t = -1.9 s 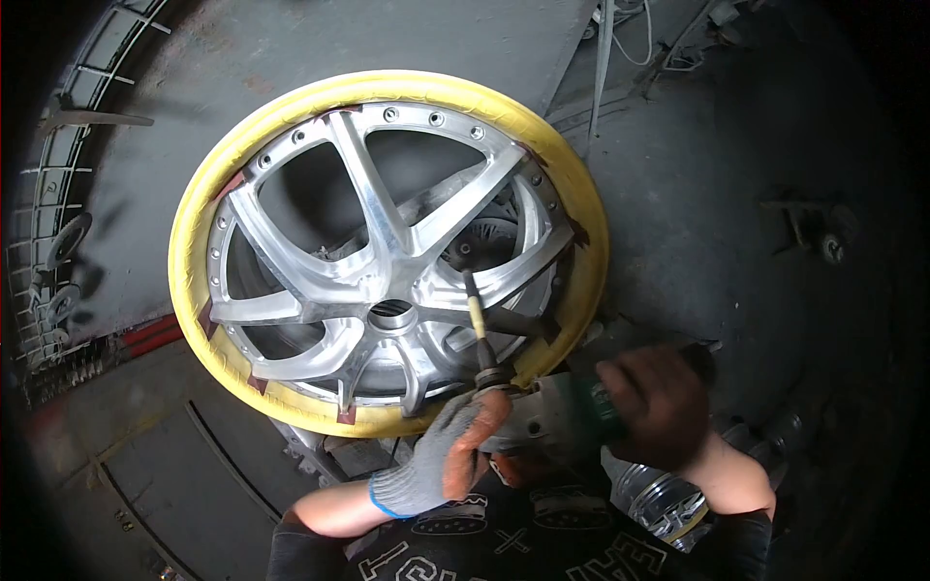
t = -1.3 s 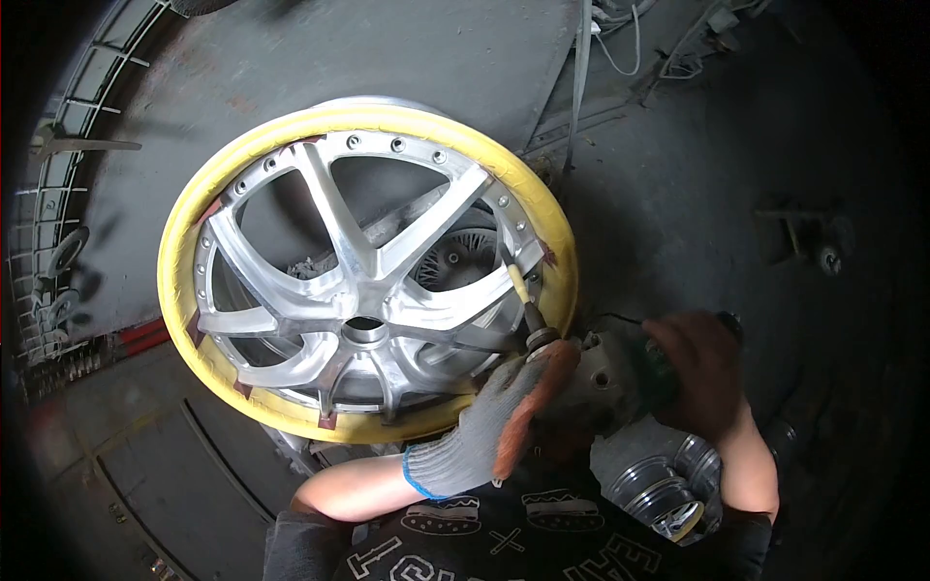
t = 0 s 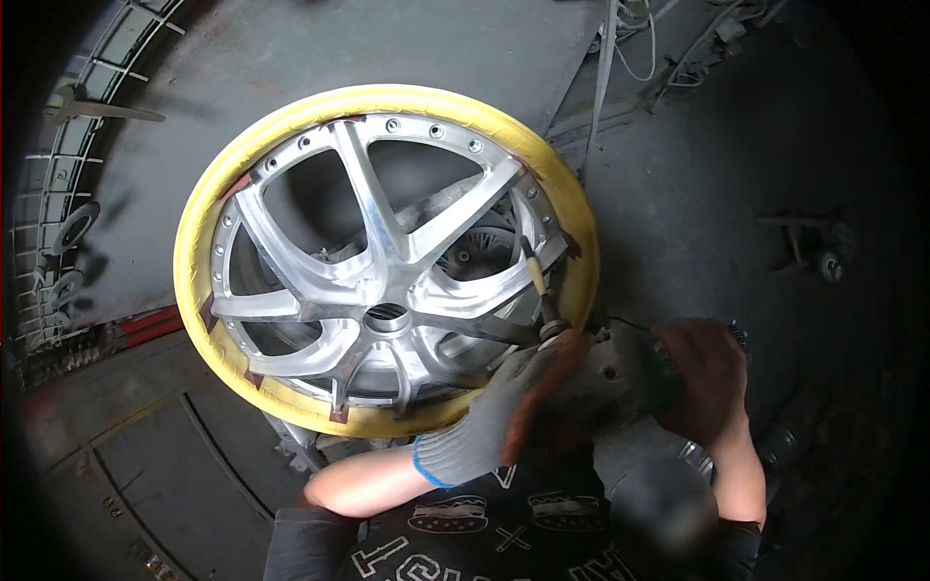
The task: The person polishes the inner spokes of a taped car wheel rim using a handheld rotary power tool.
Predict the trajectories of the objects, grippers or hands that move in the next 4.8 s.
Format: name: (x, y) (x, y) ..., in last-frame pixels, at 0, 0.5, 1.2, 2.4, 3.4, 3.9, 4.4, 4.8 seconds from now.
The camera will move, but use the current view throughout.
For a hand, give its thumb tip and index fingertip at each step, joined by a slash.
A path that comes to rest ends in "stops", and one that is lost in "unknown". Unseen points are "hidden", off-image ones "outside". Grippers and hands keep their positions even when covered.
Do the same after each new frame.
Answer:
green and gray rotary power tool: (610, 373) (615, 370) (532, 427) (613, 383) (539, 427) (578, 421) (535, 432) (623, 377)
left hand: (560, 369)/(569, 350) (543, 333)/(564, 339) (483, 421)/(503, 396) (579, 380)/(587, 400) (475, 423)/(497, 413) (529, 414)/(542, 400) (481, 423)/(500, 417) (551, 397)/(564, 360)
right hand: (658, 388)/(660, 335) (663, 387)/(664, 325) (584, 448)/(592, 404) (645, 388)/(634, 332) (578, 448)/(567, 391) (611, 432)/(611, 380) (570, 450)/(567, 397) (645, 392)/(660, 334)

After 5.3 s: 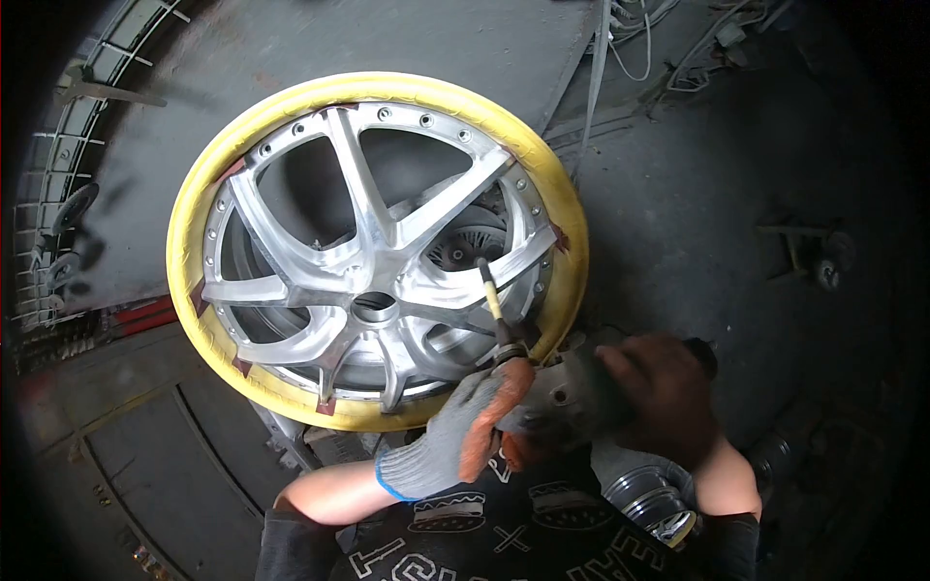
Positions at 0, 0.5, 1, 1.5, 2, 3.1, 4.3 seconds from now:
green and gray rotary power tool: (562, 395) (586, 377) (604, 365) (492, 407) (612, 366) (583, 408) (607, 403)
left hand: (490, 392)/(503, 382) (509, 345)/(534, 337) (540, 335)/(565, 340) (422, 376)/(472, 386) (561, 348)/(558, 323) (526, 423)/(537, 398) (565, 399)/(576, 414)
right hand: (612, 421)/(601, 349) (622, 403)/(628, 335) (646, 394)/(643, 322) (553, 438)/(535, 373) (635, 393)/(648, 329) (609, 417)/(624, 361) (624, 418)/(623, 356)

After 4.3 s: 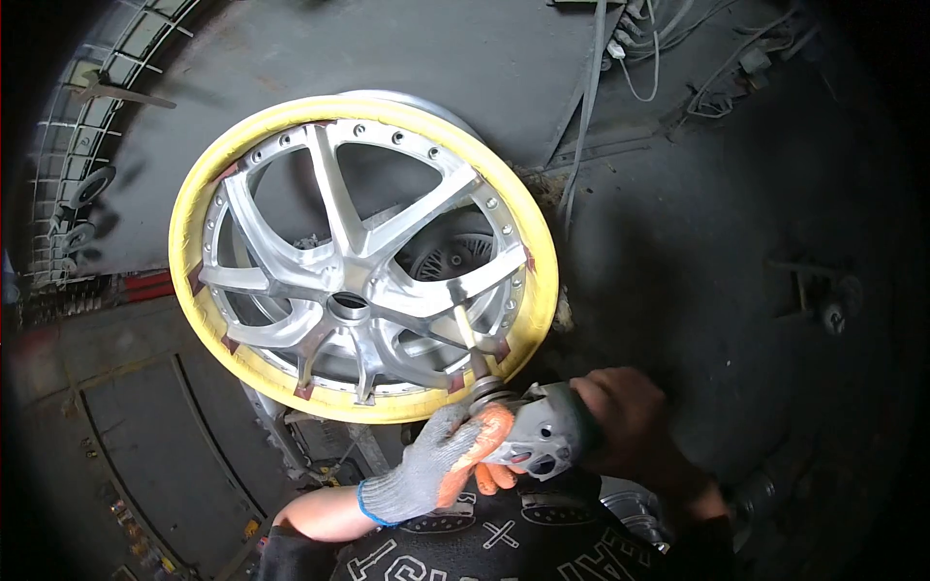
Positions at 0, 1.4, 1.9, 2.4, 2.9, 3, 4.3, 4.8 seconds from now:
green and gray rotary power tool: (543, 430) (585, 403) (597, 394) (597, 394) (569, 418) (551, 427) (569, 415) (584, 411)
left hand: (490, 420)/(510, 436) (543, 386)/(546, 411) (552, 375)/(559, 393) (556, 370)/(558, 393) (524, 402)/(537, 401) (507, 414)/(522, 411) (515, 396)/(552, 388) (545, 395)/(562, 406)
right hand: (569, 448)/(569, 386) (606, 417)/(619, 360) (619, 413)/(629, 352) (617, 416)/(629, 355) (605, 432)/(610, 373) (588, 443)/(590, 381) (595, 429)/(600, 370) (608, 421)/(617, 368)

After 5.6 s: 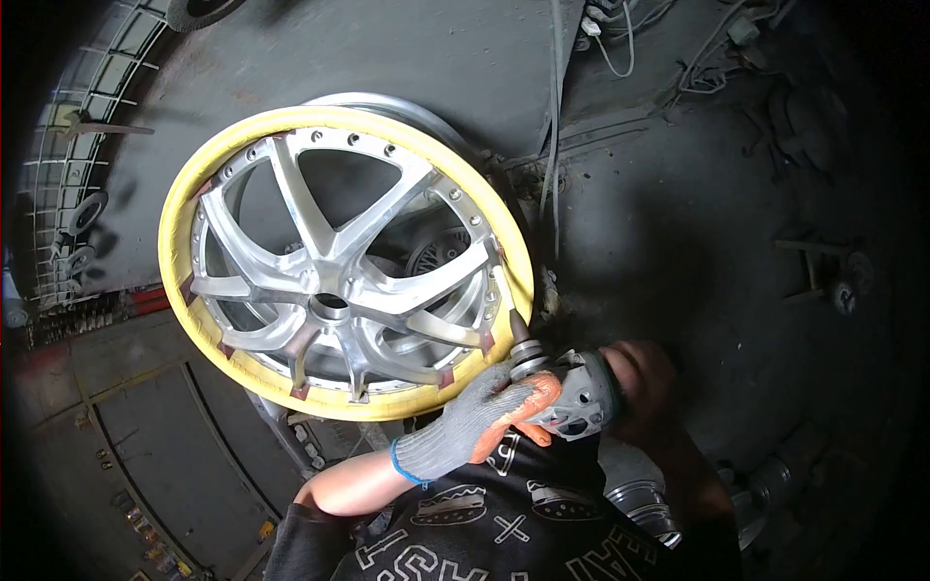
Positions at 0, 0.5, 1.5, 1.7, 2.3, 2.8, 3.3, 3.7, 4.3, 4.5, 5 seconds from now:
green and gray rotary power tool: (578, 394) (540, 419) (578, 393) (538, 415) (582, 383) (563, 394) (569, 389) (575, 386) (485, 436) (538, 407) (516, 423)
left hand: (544, 395)/(556, 388) (498, 426)/(515, 413) (527, 382)/(547, 402) (482, 407)/(516, 418) (515, 372)/(546, 387) (493, 387)/(520, 404) (507, 375)/(536, 386) (521, 378)/(546, 389) (424, 420)/(463, 430) (475, 392)/(504, 396) (460, 415)/(485, 416)
right hand: (594, 401)/(604, 350) (557, 424)/(558, 376) (598, 402)/(604, 345) (579, 423)/(571, 365) (598, 401)/(607, 340) (584, 410)/(589, 350) (594, 402)/(597, 343) (604, 409)/(601, 343) (522, 449)/(522, 390) (560, 426)/(573, 367) (551, 437)/(547, 380)

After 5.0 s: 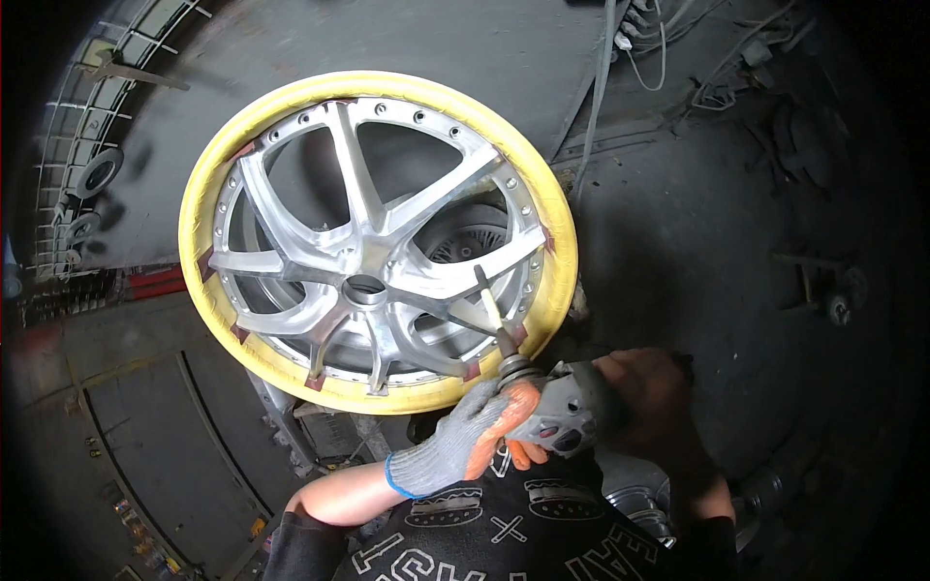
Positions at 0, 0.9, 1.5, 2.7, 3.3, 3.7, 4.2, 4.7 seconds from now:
green and gray rotary power tool: (565, 407) (604, 387) (504, 428) (521, 431) (594, 398) (610, 374) (571, 402) (497, 432)
left hand: (513, 399)/(530, 402) (540, 380)/(561, 376) (440, 402)/(485, 416) (450, 427)/(468, 425) (525, 355)/(573, 369) (549, 332)/(593, 341) (508, 366)/(550, 371) (470, 387)/(506, 391)
right hand: (596, 421)/(600, 362) (626, 409)/(633, 347) (549, 445)/(542, 381) (535, 462)/(545, 398) (551, 447)/(583, 404) (567, 424)/(591, 377) (540, 437)/(561, 373) (471, 463)/(495, 394)

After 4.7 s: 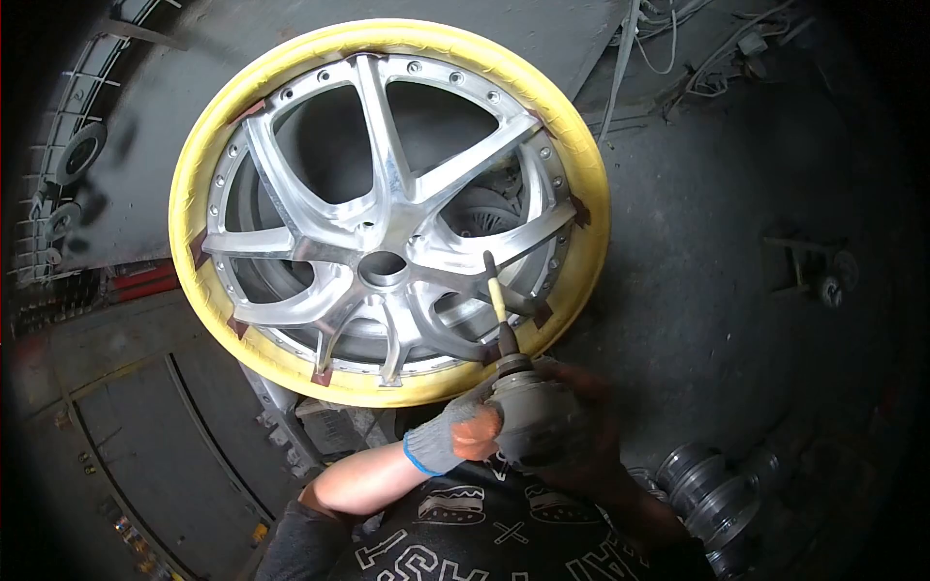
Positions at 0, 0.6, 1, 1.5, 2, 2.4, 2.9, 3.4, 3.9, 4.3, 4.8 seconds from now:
green and gray rotary power tool: (536, 415) (441, 414) (553, 416) (631, 355) (579, 401) (506, 430) (423, 423) (560, 407) (623, 361) (585, 394) (518, 427)
left hand: (500, 370)/(537, 372) (368, 412)/(491, 389) (526, 369)/(553, 370) (593, 325)/(620, 315) (505, 361)/(574, 360) (472, 410)/(549, 390) (375, 399)/(488, 383) (528, 368)/(577, 358) (601, 336)/(619, 310) (547, 380)/(580, 354) (505, 380)/(538, 376)
right hand: (515, 451)/(539, 374) (449, 453)/(469, 371) (533, 442)/(565, 354) (610, 387)/(644, 302) (562, 418)/(583, 347) (492, 446)/(517, 381) (431, 429)/(449, 377) (537, 423)/(568, 357) (600, 383)/(630, 314) (572, 410)/(594, 346) (501, 443)/(525, 385)

